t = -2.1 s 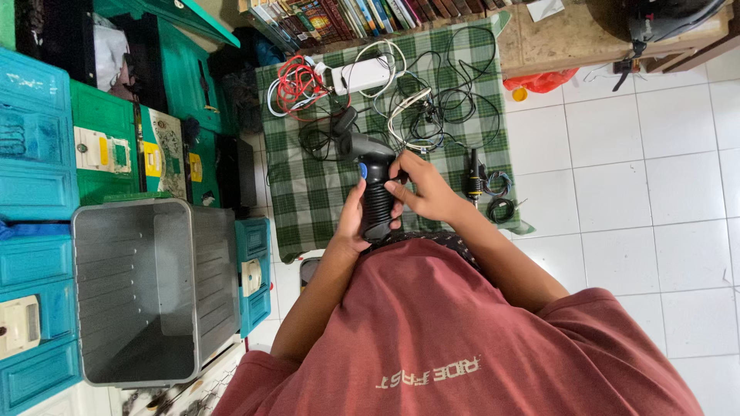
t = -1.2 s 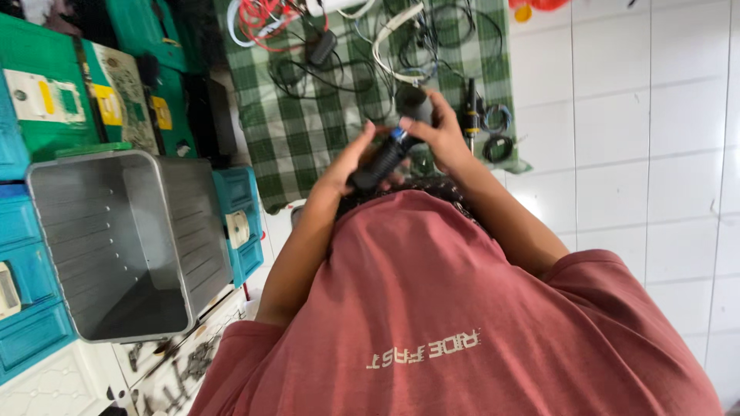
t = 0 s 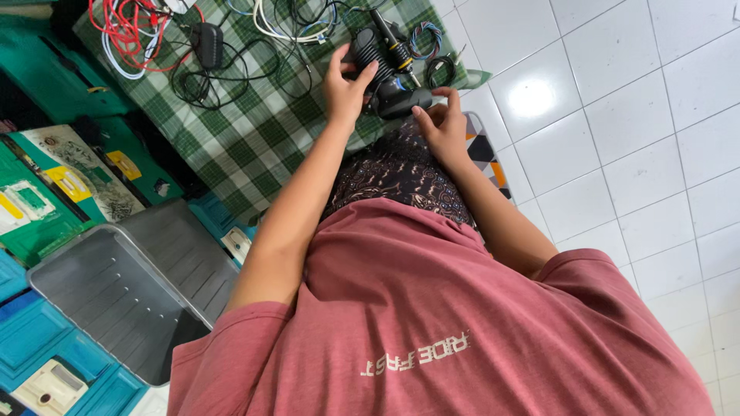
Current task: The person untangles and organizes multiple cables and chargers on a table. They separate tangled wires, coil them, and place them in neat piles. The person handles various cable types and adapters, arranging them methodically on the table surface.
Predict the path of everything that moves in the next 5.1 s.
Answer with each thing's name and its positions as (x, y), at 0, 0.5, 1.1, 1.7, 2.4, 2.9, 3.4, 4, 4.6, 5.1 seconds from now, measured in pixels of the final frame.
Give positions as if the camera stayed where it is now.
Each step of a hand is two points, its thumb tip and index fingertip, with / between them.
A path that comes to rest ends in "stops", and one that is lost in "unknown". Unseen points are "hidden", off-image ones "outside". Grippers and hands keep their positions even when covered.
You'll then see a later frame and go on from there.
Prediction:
black barcode scanner: (383, 79) (380, 81) (386, 35) stops
thin black cable: hidden hidden hidden (308, 42) (282, 21) (267, 62) outside (228, 118) (73, 139) (230, 99)
white USB cable: (277, 24) (277, 24) (277, 24) (277, 24) (277, 24) (185, 26) (118, 32) stops
left hand: (374, 66)/(351, 48) (367, 83)/(346, 66) (332, 86)/(310, 74) (283, 115)/(251, 98) (294, 114)/(252, 104) (297, 120)/(251, 103) (300, 128)/(252, 105) (140, 110)/(184, 109) outside (215, 113)/(221, 103)
right hand: (416, 110)/(434, 95) (408, 117)/(423, 85) (374, 64)/(379, 51) (335, 38)/(333, 30) (297, 2)/outside (259, 67)/(244, 53) outside (245, 138)/(248, 122) (270, 13)/(299, 21) (237, 103)/(235, 86)

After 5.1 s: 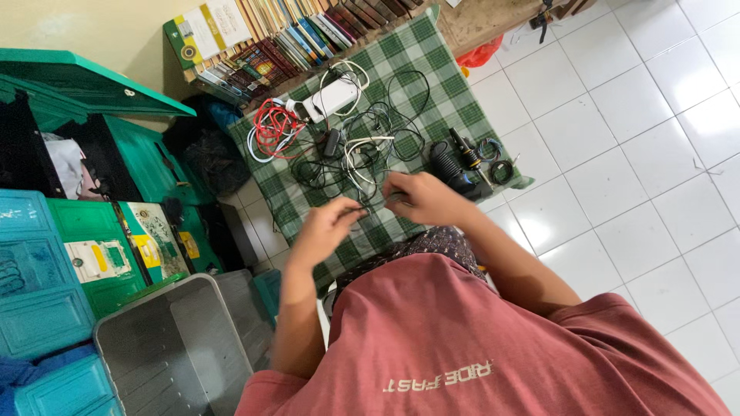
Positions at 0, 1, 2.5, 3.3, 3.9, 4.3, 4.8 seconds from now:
thin black cable: (372, 206) (270, 196) (376, 205) (371, 205) (360, 199) (376, 201) (384, 208)
left hand: (356, 216)/(359, 209) (212, 196)/(214, 193) (367, 195)/(387, 199) (320, 180)/(335, 171) (287, 186)/(310, 186) (390, 213)/(387, 221) (388, 213)/(378, 215)
right hand: (388, 208)/(390, 196) (480, 166)/(491, 174) (389, 206)/(392, 198) (398, 190)/(393, 191) (406, 183)/(399, 173) (390, 199)/(388, 194) (388, 199)/(385, 193)

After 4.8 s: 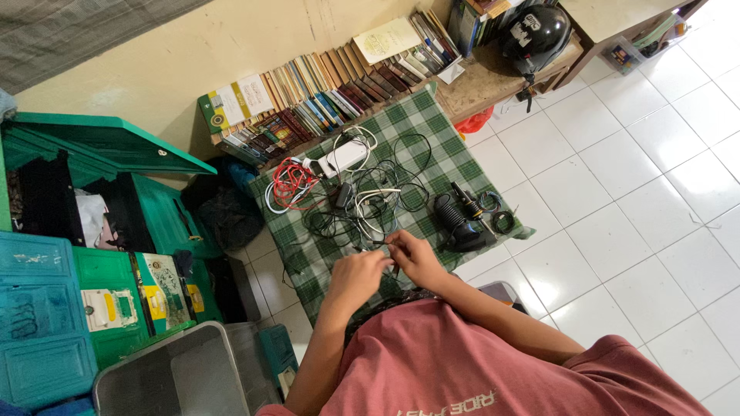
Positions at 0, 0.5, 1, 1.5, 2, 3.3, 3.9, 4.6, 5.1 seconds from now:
thin black cable: (387, 257) (371, 250) (383, 254) (390, 258) (394, 250) (390, 246) (394, 245) (381, 246) (390, 243)
left hand: (390, 261)/(381, 263) (375, 246)/(368, 249) (379, 251)/(373, 263) (386, 258)/(370, 260) (401, 259)/(396, 242) (385, 244)/(385, 240) (390, 240)/(390, 236) (383, 241)/(376, 239) (392, 234)/(387, 234)
right hand: (391, 248)/(388, 243) (382, 253)/(381, 254) (388, 252)/(386, 257) (395, 256)/(398, 258) (404, 242)/(403, 248) (395, 248)/(393, 243) (404, 250)/(395, 233) (390, 250)/(386, 240) (402, 244)/(405, 244)

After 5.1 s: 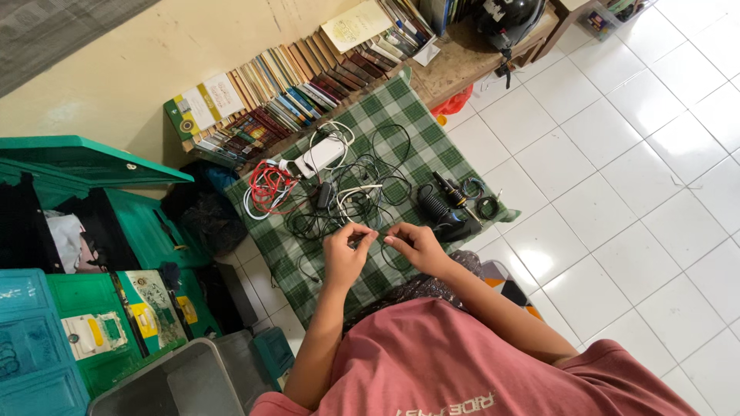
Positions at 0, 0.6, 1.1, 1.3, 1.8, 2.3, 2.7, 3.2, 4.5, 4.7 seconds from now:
thin black cable: (375, 240) (378, 240) (386, 243) (389, 247) (340, 245) (305, 249) (364, 260) (374, 259) (357, 248) (351, 264)
left hand: (376, 232)/(371, 232) (384, 243)/(375, 232) (378, 241)/(382, 236) (384, 246)/(391, 246) (313, 242)/(325, 232) (300, 253)/(306, 246) (363, 252)/(365, 249) (365, 249)/(369, 266) (343, 247)/(355, 260) (334, 248)/(347, 259)
right hand: (388, 240)/(391, 239) (389, 235)/(385, 235) (395, 231)/(390, 232) (398, 230)/(394, 229) (372, 246)/(370, 244) (346, 277)/(339, 268) (373, 287)/(374, 276) (379, 249)/(395, 237) (370, 239)/(369, 243) (368, 241)/(364, 248)

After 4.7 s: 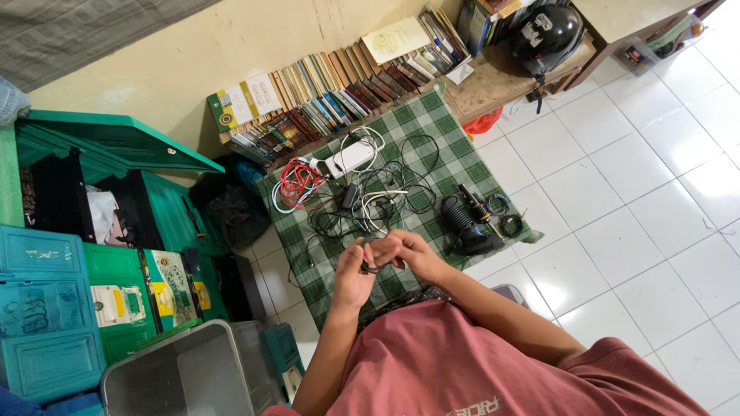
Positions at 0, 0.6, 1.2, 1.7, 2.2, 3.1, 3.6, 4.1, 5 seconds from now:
thin black cable: (372, 265) (369, 243) (382, 252) (383, 254) (396, 251) (393, 249) (392, 247) stops
left hand: (358, 246)/(369, 258) (370, 245)/(378, 245) (387, 242)/(379, 250) (377, 236)/(385, 247) (399, 243)/(408, 260) (383, 240)/(400, 249) (380, 246)/(398, 245) (375, 241)/(385, 258) (369, 238)/(379, 259)
right hand: (390, 244)/(386, 250) (377, 279)/(377, 270) (391, 275)/(398, 271) (391, 298)/(392, 293) (401, 240)/(397, 242) (402, 226)/(405, 246) (404, 228)/(403, 251) (402, 232)/(404, 255) (399, 237)/(397, 253)

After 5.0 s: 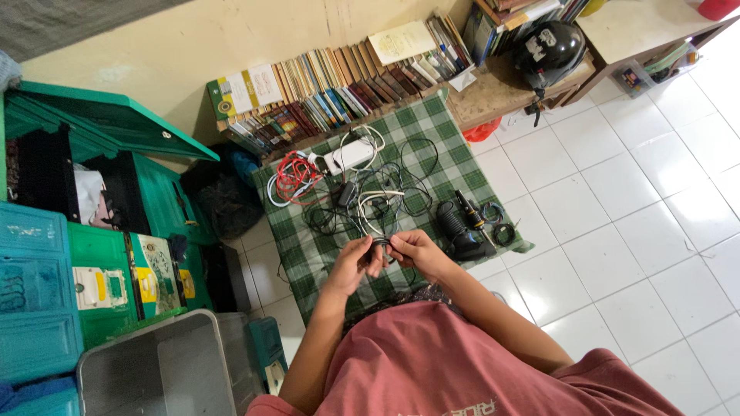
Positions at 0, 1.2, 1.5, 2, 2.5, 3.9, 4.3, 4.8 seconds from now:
thin black cable: (382, 247) (190, 257) (171, 264) (144, 283) (357, 238) (381, 249) (371, 250) (338, 256)
left hand: (365, 236)/(374, 257) (149, 272)/(177, 283) (132, 286)/(160, 295) (109, 313)/(140, 317) (338, 230)/(347, 246) (371, 236)/(373, 255) (367, 239)/(365, 252) (317, 234)/(317, 242)
right hand: (395, 237)/(391, 253) (407, 267)/(411, 273) (404, 276)/(401, 282) (420, 296)/(421, 297) (390, 219)/(383, 212) (378, 262)/(369, 235) (381, 265)/(380, 254) (411, 267)/(405, 270)

